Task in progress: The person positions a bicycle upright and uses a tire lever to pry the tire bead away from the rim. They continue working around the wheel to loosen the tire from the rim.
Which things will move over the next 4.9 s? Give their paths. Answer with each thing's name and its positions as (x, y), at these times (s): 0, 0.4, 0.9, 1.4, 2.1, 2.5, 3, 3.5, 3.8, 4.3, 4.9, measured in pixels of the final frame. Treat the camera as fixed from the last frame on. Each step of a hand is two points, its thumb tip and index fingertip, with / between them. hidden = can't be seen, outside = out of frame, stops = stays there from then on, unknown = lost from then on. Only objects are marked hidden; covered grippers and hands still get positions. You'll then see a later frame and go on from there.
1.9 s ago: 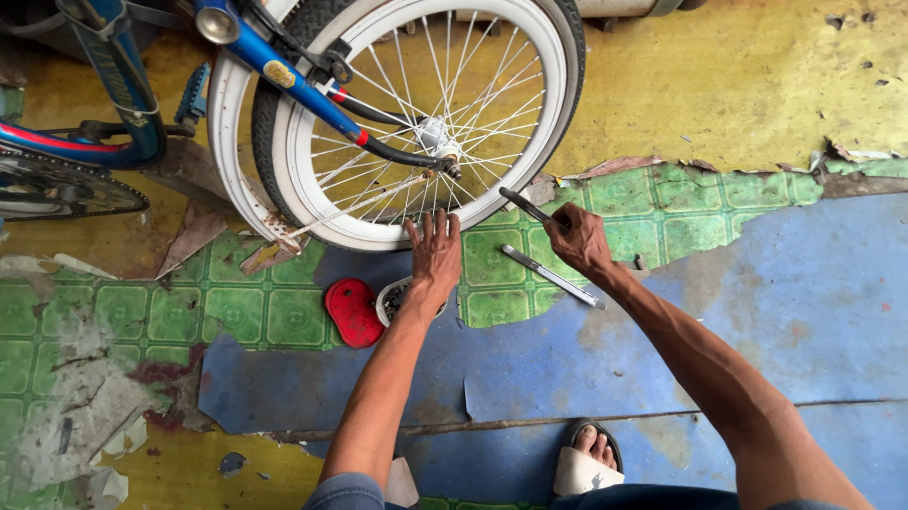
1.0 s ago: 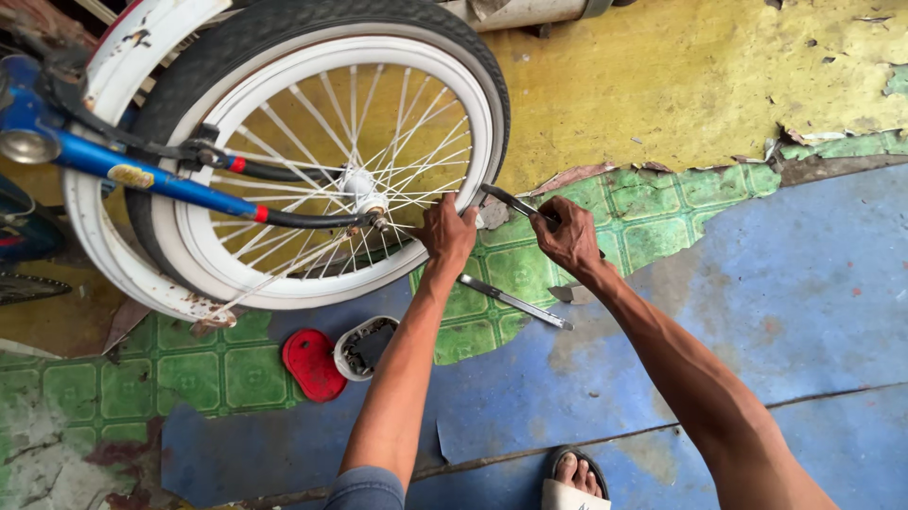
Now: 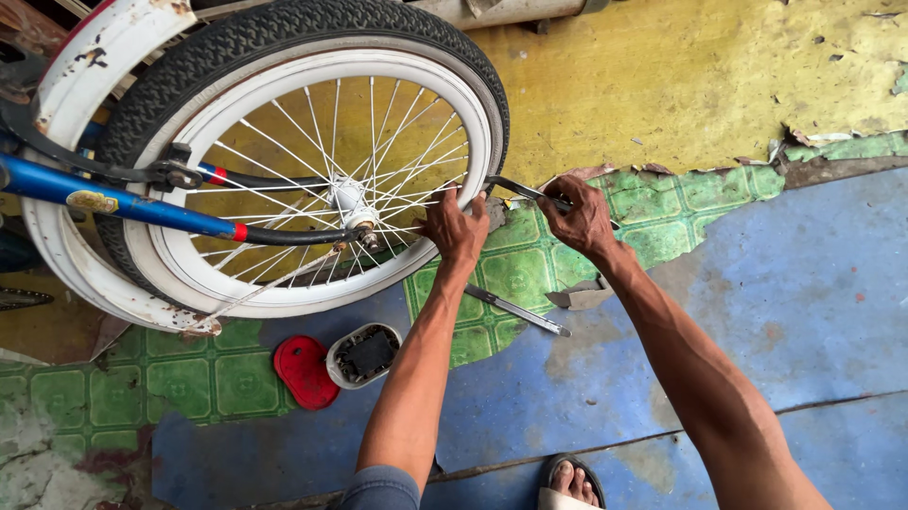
blue bicycle's white-rimmed front wheel: (343, 191) (345, 192) (348, 192) (350, 190) (351, 183) (351, 183) (350, 182) (347, 180) (349, 179) (352, 178) (357, 178)
dark steel tire lever: (552, 200) (550, 199) (552, 198) (546, 200) (527, 245) (501, 235) (468, 231) (539, 200) (518, 239) (439, 233) (418, 204)
left hand: (484, 191)/(455, 177) (486, 191)/(461, 180) (485, 195)/(466, 187) (489, 190)/(468, 183) (485, 193)/(472, 192) (484, 185)/(480, 187) (479, 176)/(482, 180) (470, 186)/(464, 183) (466, 194)/(459, 192) (465, 199)/(460, 199) (446, 209)/(430, 198)
right hand: (539, 197)/(545, 196) (533, 194)/(543, 190) (527, 192)/(542, 190) (525, 193)/(537, 191) (516, 218)/(511, 236) (496, 207)/(488, 218) (470, 185)/(451, 196) (526, 193)/(521, 200) (509, 224)/(508, 243) (449, 209)/(439, 235) (428, 187)/(414, 207)

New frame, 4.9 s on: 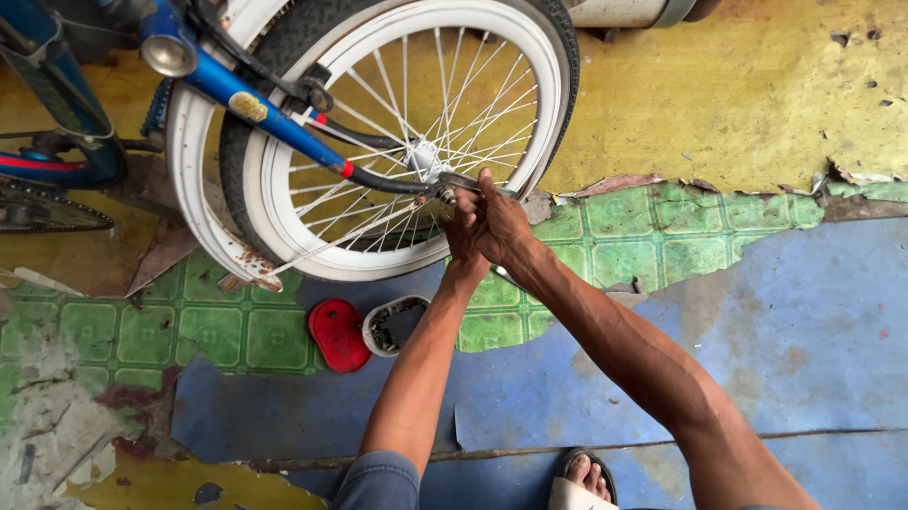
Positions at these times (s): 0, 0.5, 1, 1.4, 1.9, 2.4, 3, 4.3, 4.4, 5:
dark steel tire lever: (475, 186) (462, 185) (474, 198) (458, 200) (435, 213) (422, 230) (422, 221) (422, 235) stops
shiny steel tire lever: (506, 275) (506, 275) (506, 275) (506, 275) (506, 275) (506, 275) (506, 275) (506, 275) (506, 275) (548, 352)
left hand: (500, 195)/(484, 183) (484, 222)/(475, 202) (466, 226)/(464, 208) (463, 237)/(463, 231) (424, 262)/(427, 236) (426, 245)/(411, 219) (412, 246)/(411, 225) (419, 258)/(416, 232) (416, 261)/(417, 234) (395, 271)/(401, 243)
right hand: (489, 171)/(471, 189) (479, 166)/(466, 187) (484, 173)/(475, 202) (471, 174)/(458, 212) (451, 183)/(440, 220) (442, 194)/(433, 226) (443, 183)/(432, 209) (525, 254)/(539, 250) (527, 281)/(541, 263) (539, 289)/(545, 277)

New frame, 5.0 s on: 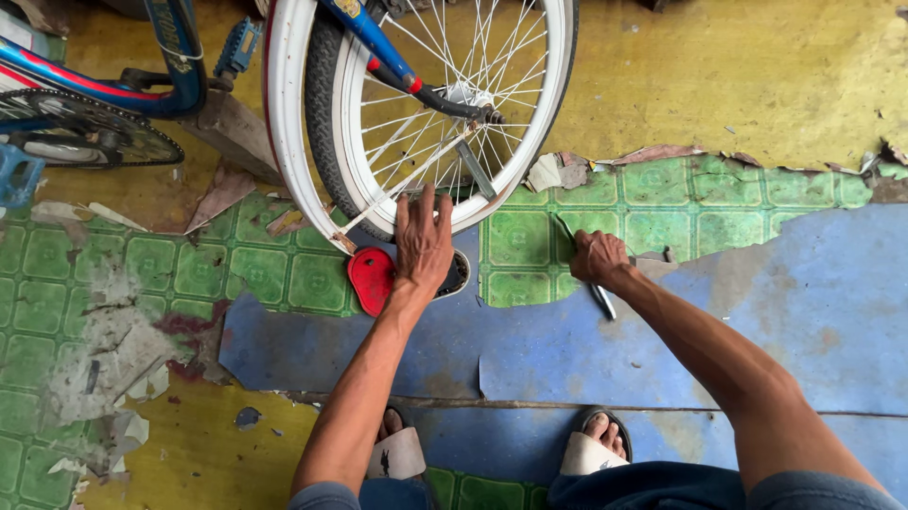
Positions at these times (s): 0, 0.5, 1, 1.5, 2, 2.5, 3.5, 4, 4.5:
blue bicycle's white-rimmed front wheel: (454, 96) (456, 96) (459, 96) (457, 102) (442, 108) (431, 115) (433, 113) (438, 116) (442, 116)
dark steel tire lever: (475, 170) (475, 170) (475, 170) (475, 170) (468, 158) (468, 163) (489, 149) (498, 147) (504, 146)
shiny steel tire lever: (586, 265) (567, 212) (545, 187) (538, 178) (573, 150) (584, 161) (622, 143) (642, 121) (671, 123)
left hand: (432, 224)/(441, 195) (426, 212)/(430, 193) (422, 202)/(425, 186) (474, 240)/(477, 220) (493, 198)/(493, 168) (494, 207)/(494, 171) (525, 161)/(526, 115) (552, 150)/(545, 122) (562, 156)/(552, 122)
right hand: (570, 253)/(576, 242) (544, 186)/(555, 183) (525, 154)/(530, 169) (515, 164)/(522, 174) (523, 161)/(526, 170) (536, 192)/(544, 203) (568, 179)/(578, 195) (578, 161)/(584, 170) (592, 162)/(600, 167)

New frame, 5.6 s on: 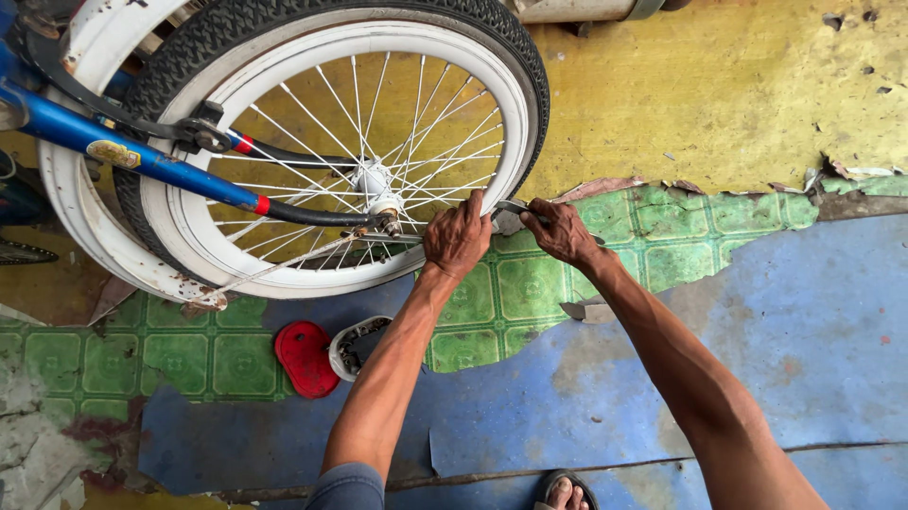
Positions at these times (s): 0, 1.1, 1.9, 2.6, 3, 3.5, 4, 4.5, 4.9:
blue bicycle's white-rimmed front wheel: (367, 176) (372, 178) (373, 172) (365, 167) (360, 166) (361, 165) (369, 163) (389, 174) (379, 174)
dark steel tire lever: (393, 238) (399, 241) (392, 239) (390, 229) (398, 221) (403, 218) (409, 216) (416, 217) (422, 217)
shiny steel tire lever: (546, 220) (540, 222) (533, 223) (532, 157) (560, 161) (565, 193) (597, 204) (658, 193) (637, 164)
left hand: (489, 211)/(482, 188) (495, 212)/(488, 187) (483, 214)/(483, 181) (452, 213)/(455, 189) (474, 199)/(466, 172) (459, 193)/(467, 163) (469, 205)/(472, 184) (490, 189)/(487, 170) (488, 191)/(492, 141)
right hand: (521, 212)/(529, 215) (521, 214)/(532, 219) (489, 199)/(502, 184) (500, 153)/(519, 135) (513, 161)/(545, 149) (537, 191)/(553, 189) (581, 198)/(590, 203) (618, 184)/(620, 180) (582, 162)/(605, 157)

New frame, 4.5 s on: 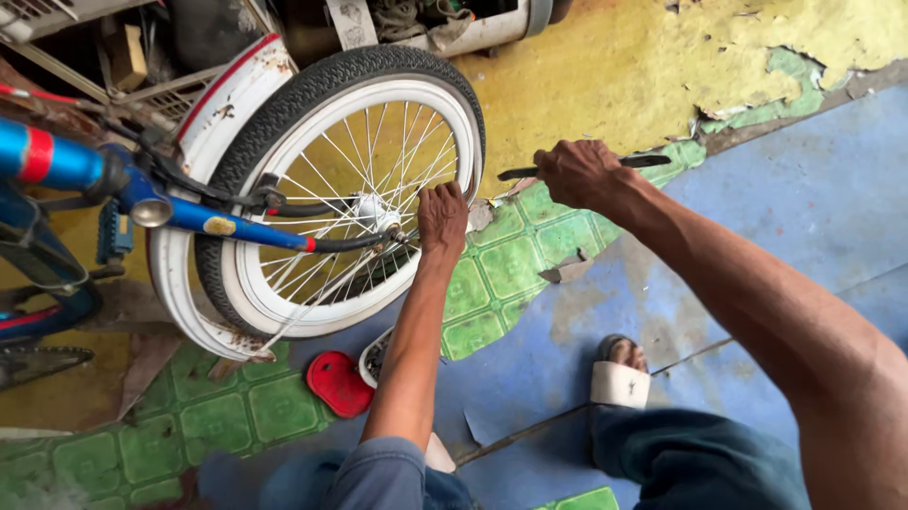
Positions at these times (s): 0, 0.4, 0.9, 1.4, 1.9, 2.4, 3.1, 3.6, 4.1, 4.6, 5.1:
blue bicycle's white-rimmed front wheel: (365, 208) (357, 210) (343, 222) (344, 219) (345, 219) (349, 218) (348, 216) (348, 216) (345, 216) (350, 214) (352, 213)
dark steel tire lever: (398, 237) (403, 237) (436, 174) (438, 169) (443, 171) (449, 171) (451, 165) (451, 161) (447, 162) (442, 147) (448, 156)
shiny steel tire lever: (583, 167) (561, 149) (483, 151) (479, 147) (486, 178) (502, 117) (506, 110) (510, 108) (525, 164) (524, 165) (529, 147)
left hand: (452, 198)/(445, 183) (451, 201)/(445, 159) (440, 181)/(424, 163) (444, 176)/(425, 157) (449, 182)/(425, 150) (447, 186)/(423, 137) (438, 180)/(420, 137) (431, 174)/(418, 131) (429, 175)/(417, 133) (442, 162)/(400, 120) (448, 169)/(415, 125)
right hand: (553, 168)/(553, 165) (521, 158)/(536, 150) (462, 169)/(467, 128) (455, 163)/(458, 149) (453, 165)/(458, 172) (470, 124)/(460, 90) (472, 114)/(458, 99) (473, 115)/(463, 102) (487, 164)/(493, 168) (486, 164)/(494, 168) (490, 160)/(495, 160)

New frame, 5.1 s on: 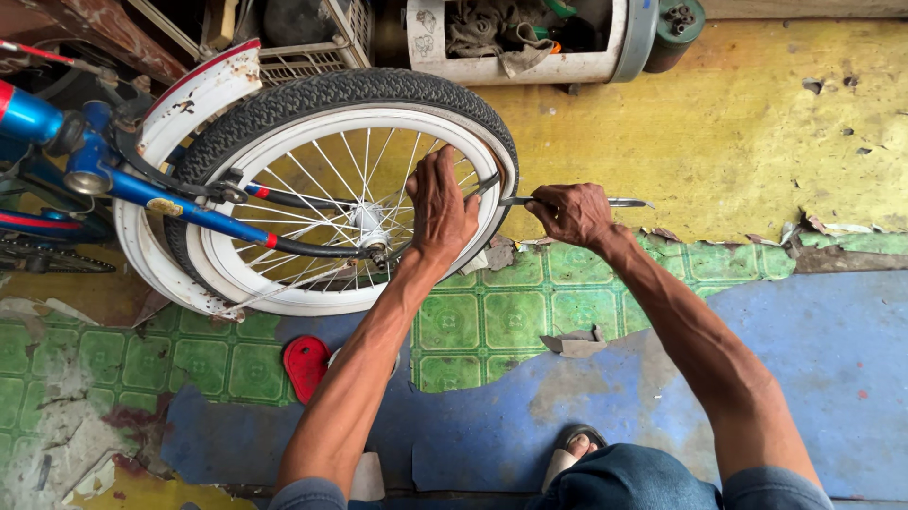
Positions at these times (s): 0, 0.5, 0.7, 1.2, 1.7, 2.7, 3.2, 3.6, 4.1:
dark steel tire lever: (480, 188) (483, 193) (484, 190) (485, 183) (486, 178) (475, 213) (475, 214) (473, 215) (473, 225)
shiny steel tire lever: (573, 203) (569, 211) (568, 213) (567, 219) (540, 290) (509, 239) stops
left hand: (479, 200)/(451, 149) (481, 205)/(459, 153) (481, 201)/(458, 151) (481, 198)/(454, 145) (484, 196)/(450, 138) (426, 230)/(419, 213) (445, 296)/(428, 280) (463, 284)/(439, 267) (468, 249)/(462, 233)
right hand: (525, 204)/(534, 205) (524, 208)/(536, 213) (524, 208)/(537, 213) (524, 205)/(541, 216) (512, 256)/(520, 277) (477, 203)/(475, 217) (481, 200)/(483, 212) (480, 200)/(478, 212) (470, 202)/(472, 225)

